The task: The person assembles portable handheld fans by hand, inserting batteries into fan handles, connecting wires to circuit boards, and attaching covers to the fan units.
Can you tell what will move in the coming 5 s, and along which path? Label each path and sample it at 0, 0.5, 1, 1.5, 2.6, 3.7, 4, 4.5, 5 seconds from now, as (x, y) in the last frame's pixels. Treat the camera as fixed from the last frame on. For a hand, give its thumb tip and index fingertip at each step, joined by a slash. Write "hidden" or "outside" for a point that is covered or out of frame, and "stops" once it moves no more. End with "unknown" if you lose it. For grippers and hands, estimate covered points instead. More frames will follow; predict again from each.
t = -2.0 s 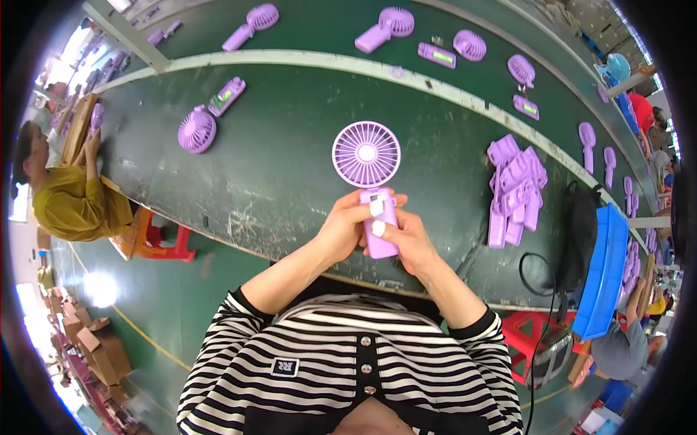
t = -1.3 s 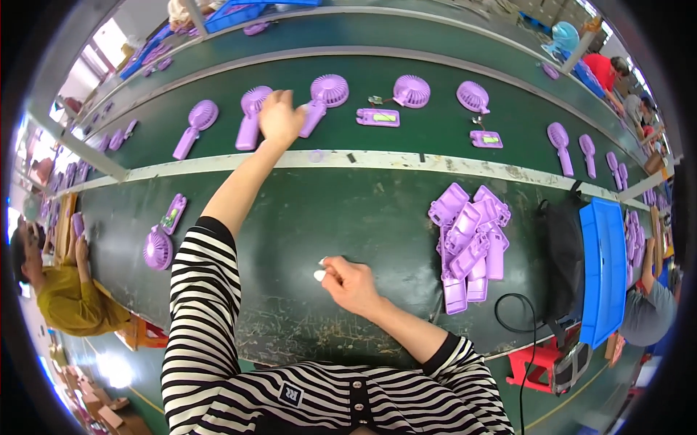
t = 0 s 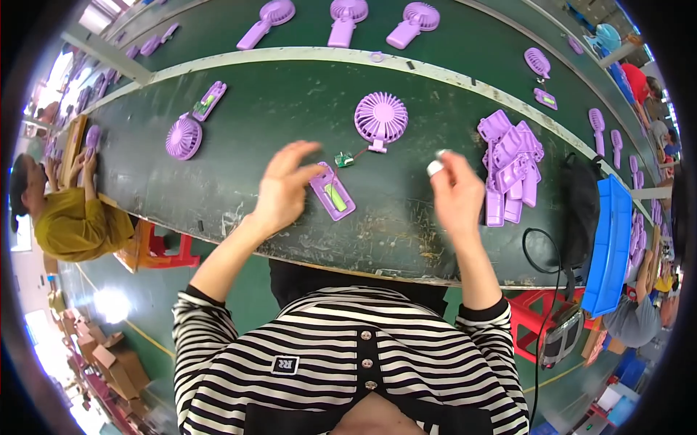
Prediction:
round purple fan head: (381, 117) (367, 117) (381, 142) (386, 153) (368, 162) (392, 183) (387, 178) (370, 162) (369, 161)
purple fan handle with battery: (332, 191) (338, 194) (366, 225) (346, 219) (351, 232) (359, 251) (361, 244) (364, 231) (368, 233)
left hand: (299, 183)/(320, 169) (348, 192)/(316, 154) (373, 226)/(388, 205) (363, 207)/(363, 200) (359, 189)/(369, 196) (375, 211)/(385, 222) (370, 201)/(380, 213) (363, 192)/(379, 197) (362, 193)/(375, 195)
right hand: (435, 169)/(441, 157) (353, 138)/(390, 96) (411, 134)/(386, 124) (411, 163)/(401, 146) (372, 219)/(373, 204) (381, 225)/(374, 215) (377, 223)/(377, 215) (380, 228)/(377, 223) (385, 223)/(383, 219)

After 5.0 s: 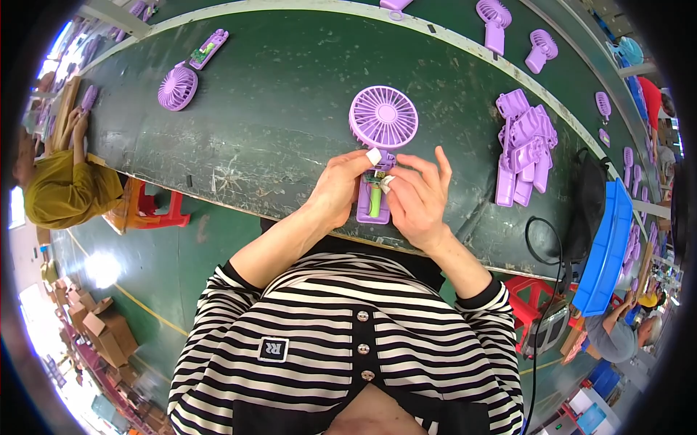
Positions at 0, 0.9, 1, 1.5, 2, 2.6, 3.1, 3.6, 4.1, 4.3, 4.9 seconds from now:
round purple fan head: (383, 117) (386, 126) (387, 126) (385, 126) (387, 130) (385, 139) (386, 141) (387, 140) (358, 116) (353, 116) (365, 120)
purple fan handle with battery: (375, 196) (378, 195) (378, 195) (379, 196) (382, 203) (379, 212) (381, 214) (378, 214) (379, 179) (383, 179) (378, 192)
left hand: (371, 152)/(384, 155) (369, 143)/(392, 151) (370, 144)/(393, 152) (370, 145)/(392, 155) (371, 156)/(390, 164) (384, 185)/(388, 183) (383, 185)/(389, 185) (383, 177)/(388, 182) (371, 157)/(378, 152) (370, 157)/(377, 149) (372, 167)/(378, 162)
right hand: (394, 187)/(393, 182) (405, 167)/(404, 161) (405, 168)/(404, 162) (403, 170)/(401, 163) (405, 184)/(399, 173) (392, 199)/(393, 186) (400, 194)/(396, 187) (401, 194)/(396, 185) (379, 182)/(388, 168) (385, 178)/(394, 166) (461, 164)/(475, 149)

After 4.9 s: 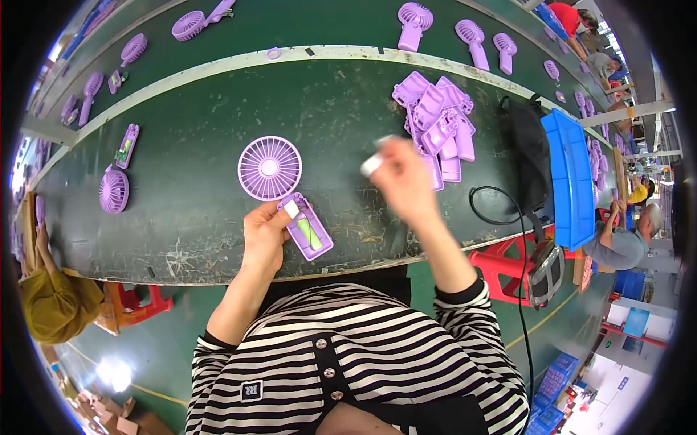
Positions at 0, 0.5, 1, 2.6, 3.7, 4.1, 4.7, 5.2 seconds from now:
round purple fan head: (270, 167) (281, 169) (279, 170) (282, 169) (272, 168) (258, 176) (274, 168) (275, 158)
purple handle cover: hidden (448, 123) (364, 180) (314, 224) (311, 225) (309, 225) (317, 227) (314, 220)
left hand: (292, 207)/(297, 200) (293, 205)/(302, 204) (300, 212)/(305, 205) (273, 188)/(303, 194) (292, 197)/(302, 197) (284, 210)/(294, 190) (293, 207)/(304, 196) (300, 206)/(306, 188)
right hand: (370, 170)/(380, 149) (438, 136)/(457, 115) (365, 186)/(365, 156) (313, 243)/(314, 209) (308, 238)/(320, 207) (301, 228)/(314, 202) (296, 235)/(301, 221) (300, 225)/(300, 215)

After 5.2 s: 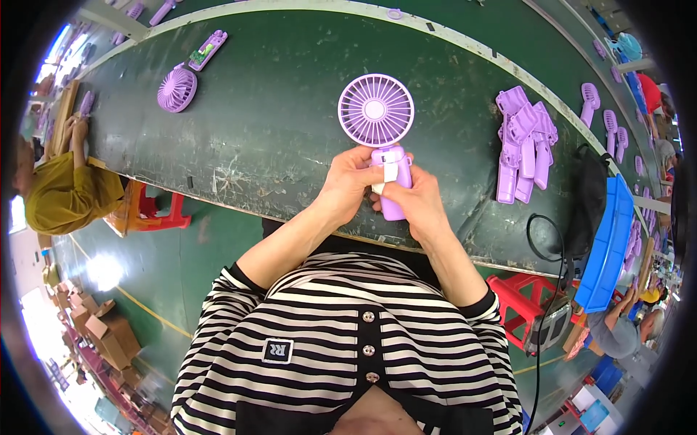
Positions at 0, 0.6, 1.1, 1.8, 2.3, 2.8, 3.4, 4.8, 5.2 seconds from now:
round purple fan head: (376, 110) (425, 49) (531, 31) (551, 47) stops
purple fan handle with battery: (392, 185) (441, 114) (528, 59) (549, 69) stops
purple handle cover: (392, 185) (441, 114) (528, 59) (549, 69) stops
round purple fan head: hidden outside outside outside (487, 0) (489, 72) (493, 132) (432, 115) (408, 121)
purple fan handle with battery: hidden outside outside outside outside (357, 117) (415, 201) (363, 179) (365, 183)
round purple fan head: hidden outside outside outside outside (275, 38) (261, 48) stops
purple fan handle with battery: hidden outside outside outside outside (249, 89) (242, 133) stops
left hand: (388, 165)/(397, 150) (368, 125)/(370, 121) (365, 134)/(365, 138) outside outside (240, 104)/(241, 80) (405, 211)/(398, 167) (374, 168)/(382, 153) (379, 178)/(389, 158)
right hand: (379, 184)/(380, 174) (437, 111)/(435, 102) (512, 35)/(523, 34) outside/(488, 0) (456, 3)/(477, 2) (460, 60)/(445, 55) (478, 143)/(450, 125) (429, 136)/(424, 117) (414, 142)/(415, 116)

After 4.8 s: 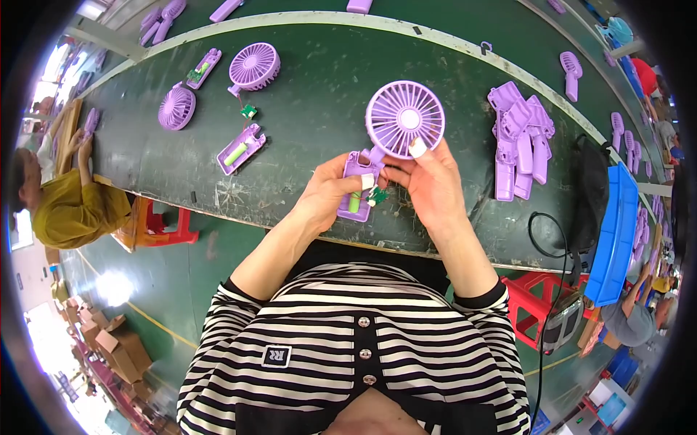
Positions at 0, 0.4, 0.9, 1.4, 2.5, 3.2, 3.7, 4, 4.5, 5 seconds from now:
round purple fan head: (405, 120) (392, 127) (386, 125) (367, 112) (397, 145) (385, 132) (376, 126) (377, 132) stops
purple fan handle with battery: (357, 188) (359, 192) (359, 189) (352, 188) (353, 221) (362, 207) (369, 197) (376, 205) stops
left hand: (367, 177)/(376, 161) (372, 186)/(382, 166) (378, 165)/(377, 165) (364, 151)/(371, 159) (367, 176)/(379, 172) (367, 169)/(379, 165) (367, 163)/(381, 163) (371, 162)/(382, 170) (366, 157)/(390, 164) (362, 157)/(387, 163)
right hand: (418, 141)/(413, 123) (403, 149)/(405, 123) (400, 142)/(393, 120) (401, 181)/(404, 156) (366, 206)/(360, 184) (373, 190)/(374, 181) (385, 199)/(386, 193) (389, 192)/(390, 184) (405, 175)/(398, 167) (402, 176)/(396, 170)

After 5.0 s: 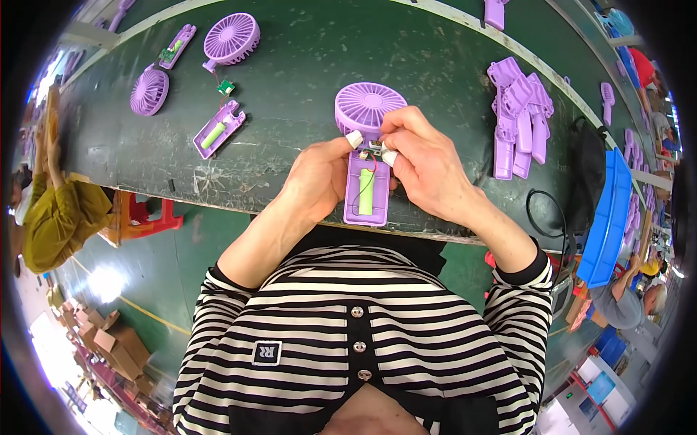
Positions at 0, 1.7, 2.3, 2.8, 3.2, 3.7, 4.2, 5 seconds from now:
round purple fan head: (370, 110) (375, 124) (377, 125) (363, 113) (357, 109) (379, 133) (339, 106) (349, 109)
purple fan handle with battery: (367, 188) (371, 203) (373, 205) (370, 188) (367, 185) (363, 207) (353, 182) (366, 184)
left hand: (353, 133)/(380, 139) (372, 169)/(380, 171) (372, 165)/(380, 169) (366, 167)/(374, 155) (363, 163)/(371, 152) (368, 182)/(375, 177) (348, 156)/(357, 152) (359, 155)/(367, 153)
right hand: (398, 153)/(392, 147) (391, 184)/(387, 174) (395, 181)/(391, 175) (406, 177)/(399, 151) (401, 188)/(391, 161) (389, 224)/(373, 212) (525, 102)/(516, 74) (418, 191)/(421, 138)

